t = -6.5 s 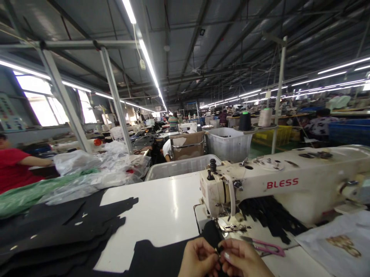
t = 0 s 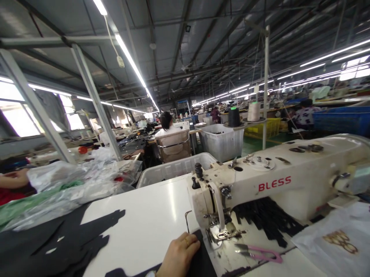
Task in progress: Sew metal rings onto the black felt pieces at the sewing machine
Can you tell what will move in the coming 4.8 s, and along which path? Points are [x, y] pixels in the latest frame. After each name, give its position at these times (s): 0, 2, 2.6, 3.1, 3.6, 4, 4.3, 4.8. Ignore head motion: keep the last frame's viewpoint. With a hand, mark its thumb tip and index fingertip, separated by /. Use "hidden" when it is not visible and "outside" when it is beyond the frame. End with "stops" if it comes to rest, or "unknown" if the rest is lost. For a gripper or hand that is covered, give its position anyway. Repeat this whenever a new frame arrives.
short black strap: hidden hidden hidden hidden hidden [262, 209] [220, 268] [211, 271]

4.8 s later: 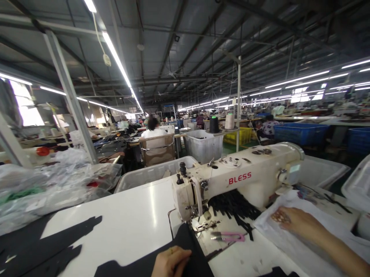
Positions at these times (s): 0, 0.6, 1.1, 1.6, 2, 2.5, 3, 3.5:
short black strap: [190, 255] [189, 251] [185, 260] [188, 254] [185, 246] [186, 256] stops
gold metal ring: [277, 218] [259, 219] [194, 257] [186, 256] [187, 245] [184, 259] [186, 258] [187, 256]
left hand: [187, 257]/[193, 254] [187, 253]/[190, 254] [187, 254]/[187, 261] [185, 251]/[183, 258] [182, 248]/[185, 251] [189, 264]/[185, 257] [189, 258]/[180, 258] [188, 259]/[179, 254]
right hand: [284, 217]/[280, 217] [258, 219]/[258, 224] [196, 256]/[193, 260] [188, 251]/[188, 255] [185, 246]/[186, 247] [184, 258]/[190, 257] [186, 255]/[183, 258] [186, 250]/[185, 261]

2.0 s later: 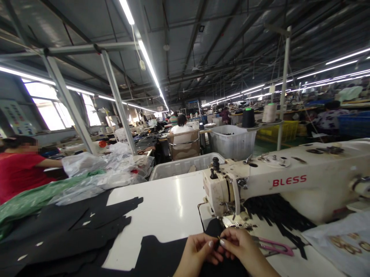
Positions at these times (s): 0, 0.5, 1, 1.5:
short black strap: [219, 242] [220, 251] stops
gold metal ring: [220, 241] [219, 254] stops
left hand: [216, 243]/[219, 247] [225, 261]/[219, 252] [225, 255]/[214, 252] [222, 255]/[212, 248]
right hand: [218, 241]/[219, 243] [218, 253]/[224, 254] [219, 251]/[216, 253] [220, 246]/[219, 256]

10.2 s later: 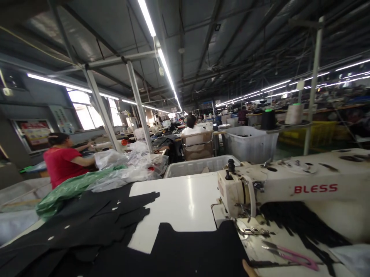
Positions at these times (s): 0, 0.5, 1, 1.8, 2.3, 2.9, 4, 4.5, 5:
black felt piece: hidden [187, 246] [189, 245] [194, 241] stops
short black strap: hidden hidden hidden [293, 221] [239, 251] [240, 251] [232, 241] [229, 246] [233, 239]
gold metal ring: hidden hidden hidden hidden hidden outside [240, 233] [239, 244] [231, 240]

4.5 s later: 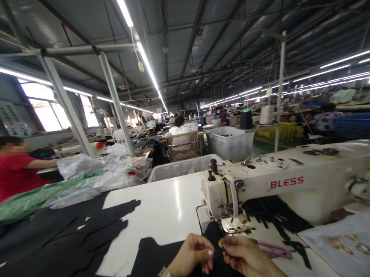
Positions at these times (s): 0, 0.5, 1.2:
short black strap: [213, 252] [217, 243] [215, 250]
gold metal ring: [223, 249] [216, 244] [219, 254]
left hand: [217, 250]/[216, 257] [217, 243]/[211, 249] [222, 258]/[214, 251]
right hand: [220, 247]/[218, 246] [218, 249]/[216, 244] [217, 255]/[214, 259]

